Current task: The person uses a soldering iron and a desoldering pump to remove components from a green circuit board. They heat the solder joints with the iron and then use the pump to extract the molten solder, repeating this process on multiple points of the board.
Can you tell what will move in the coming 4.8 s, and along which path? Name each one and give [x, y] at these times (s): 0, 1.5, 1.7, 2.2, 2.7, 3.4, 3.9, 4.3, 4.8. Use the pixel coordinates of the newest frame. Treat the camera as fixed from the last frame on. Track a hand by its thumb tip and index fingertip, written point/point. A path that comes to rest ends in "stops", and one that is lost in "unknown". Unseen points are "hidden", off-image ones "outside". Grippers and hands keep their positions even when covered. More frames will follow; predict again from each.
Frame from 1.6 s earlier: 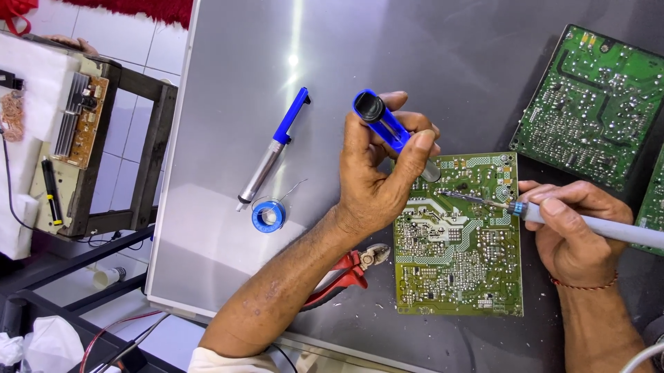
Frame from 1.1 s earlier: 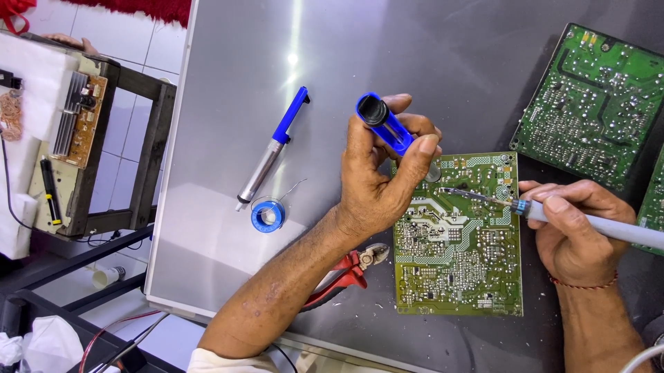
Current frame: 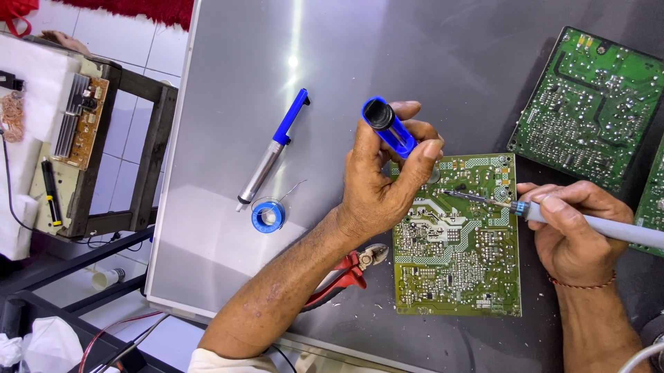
blue and silver desoldering pump: [405, 144] [388, 130] [405, 121] [438, 110] [444, 125] [445, 135] [437, 133] [440, 137] [432, 133]
left hand: [430, 147]/[415, 111] [364, 89]/[432, 94] [404, 96]/[427, 29] [467, 109]/[455, 81] [478, 128]/[460, 85] [476, 132]/[461, 90] [466, 126]/[450, 89] [473, 135]/[458, 96] [464, 128]/[448, 99]

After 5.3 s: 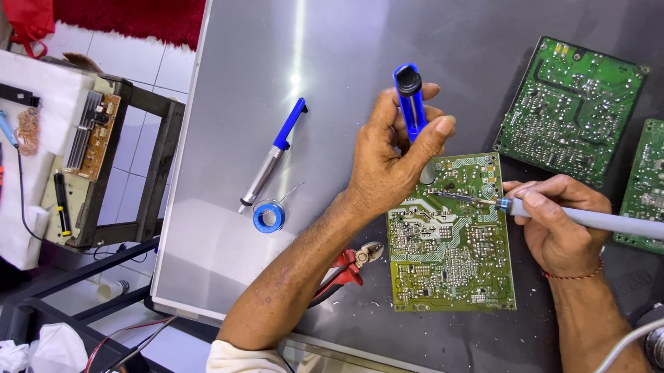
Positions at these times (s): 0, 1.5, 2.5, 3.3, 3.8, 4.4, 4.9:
blue and silver desoldering pump: [417, 132] [358, 248] [354, 185] [371, 191] stops
gray-handled soldering iron: [546, 211] [554, 208] [567, 244] [551, 261] stops
left hand: [444, 124]/[433, 96] [382, 257]/[364, 212] [374, 189]/[359, 149] [392, 200]/[372, 154] [393, 202]/[373, 159] [394, 203]/[374, 167] [395, 204]/[375, 163]
right hand: [530, 197]/[526, 193] [538, 197]/[535, 189] [569, 244]/[557, 236] [549, 261]/[541, 243] [545, 255]/[536, 239] stops

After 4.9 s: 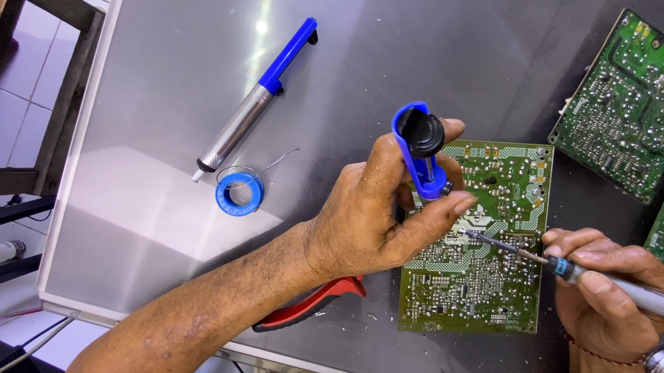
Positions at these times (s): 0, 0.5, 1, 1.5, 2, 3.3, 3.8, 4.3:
left hand: [462, 206]/[441, 139] [462, 206]/[439, 142] [462, 207]/[435, 151] [461, 207]/[443, 131] [462, 207]/[444, 135] [460, 204]/[449, 127] stops

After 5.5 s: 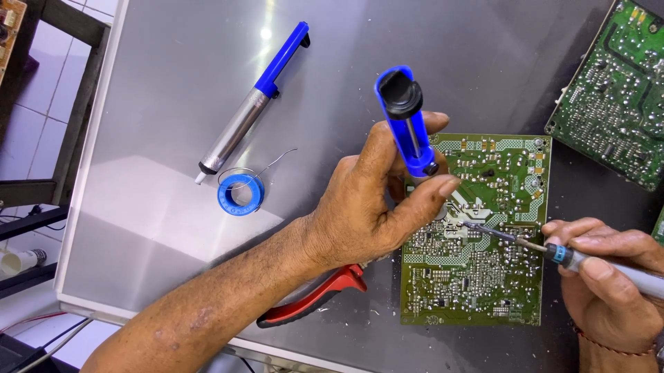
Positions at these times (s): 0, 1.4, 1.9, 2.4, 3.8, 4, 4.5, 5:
blue and silver desoldering pump: [420, 162] [413, 149] [430, 162] [439, 166] [442, 166] [442, 166] [441, 154] [441, 151]
gray-handled soldering iron: [596, 268] [595, 266] [606, 269] [606, 266] [604, 265] [603, 265] [608, 264] [609, 264]
left hand: [444, 186]/[439, 122] [424, 143]/[432, 121] [448, 162]/[451, 130] [456, 176]/[462, 142] [460, 179]/[468, 150] [457, 173]/[465, 151] [432, 148]/[458, 138] [438, 141]/[458, 117]

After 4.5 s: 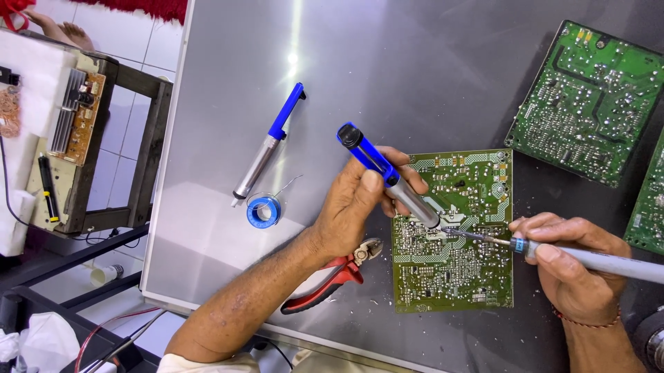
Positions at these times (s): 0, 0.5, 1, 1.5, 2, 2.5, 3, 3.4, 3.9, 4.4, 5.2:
blue and silver desoldering pump: [390, 177] [388, 176] [384, 186] [363, 191] [408, 190] [412, 192] [399, 151] [399, 163] [396, 178] [404, 183] [409, 184]
left hand: [377, 175]/[406, 163] [382, 170]/[400, 150] [353, 160]/[401, 166] [326, 165]/[399, 197] [404, 175]/[444, 205] [414, 177]/[441, 180] [395, 141]/[405, 111] [420, 162]/[414, 131] [408, 175]/[406, 144] [414, 179]/[410, 146] [425, 182]/[413, 145]

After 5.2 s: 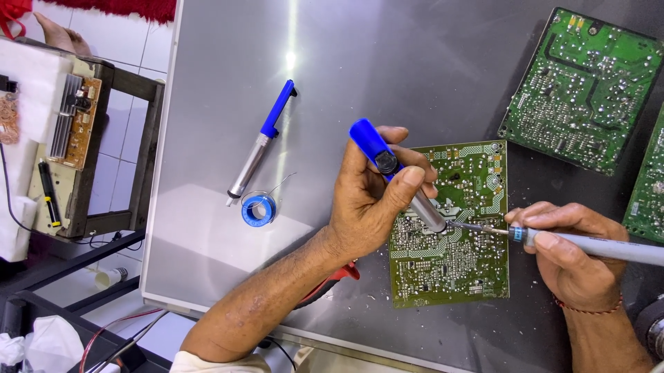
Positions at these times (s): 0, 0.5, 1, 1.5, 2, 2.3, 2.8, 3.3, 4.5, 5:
blue and silver desoldering pump: [398, 177] [402, 179] [404, 179] [409, 181] [402, 178] [393, 178] [384, 176] stops
gray-handled soldering iron: [555, 240] [555, 241] [555, 240] [556, 240] [557, 240] [556, 240] [573, 242] [565, 242] [549, 242] [549, 242]
left hand: [415, 174]/[402, 138] [422, 177]/[409, 142] [424, 175]/[410, 140] [424, 177]/[418, 142] [420, 178]/[399, 136] [407, 173]/[388, 134] [392, 164]/[372, 130] [395, 166]/[374, 131] [402, 170]/[381, 134] [402, 168]/[381, 132]
right hand: [541, 239]/[532, 223] [541, 240]/[532, 222] [542, 239]/[531, 222] [541, 239]/[531, 222] [540, 240]/[531, 222] [543, 240]/[532, 221] [556, 238]/[544, 223] [546, 240]/[538, 222] [536, 240]/[527, 222] [533, 239]/[528, 221]

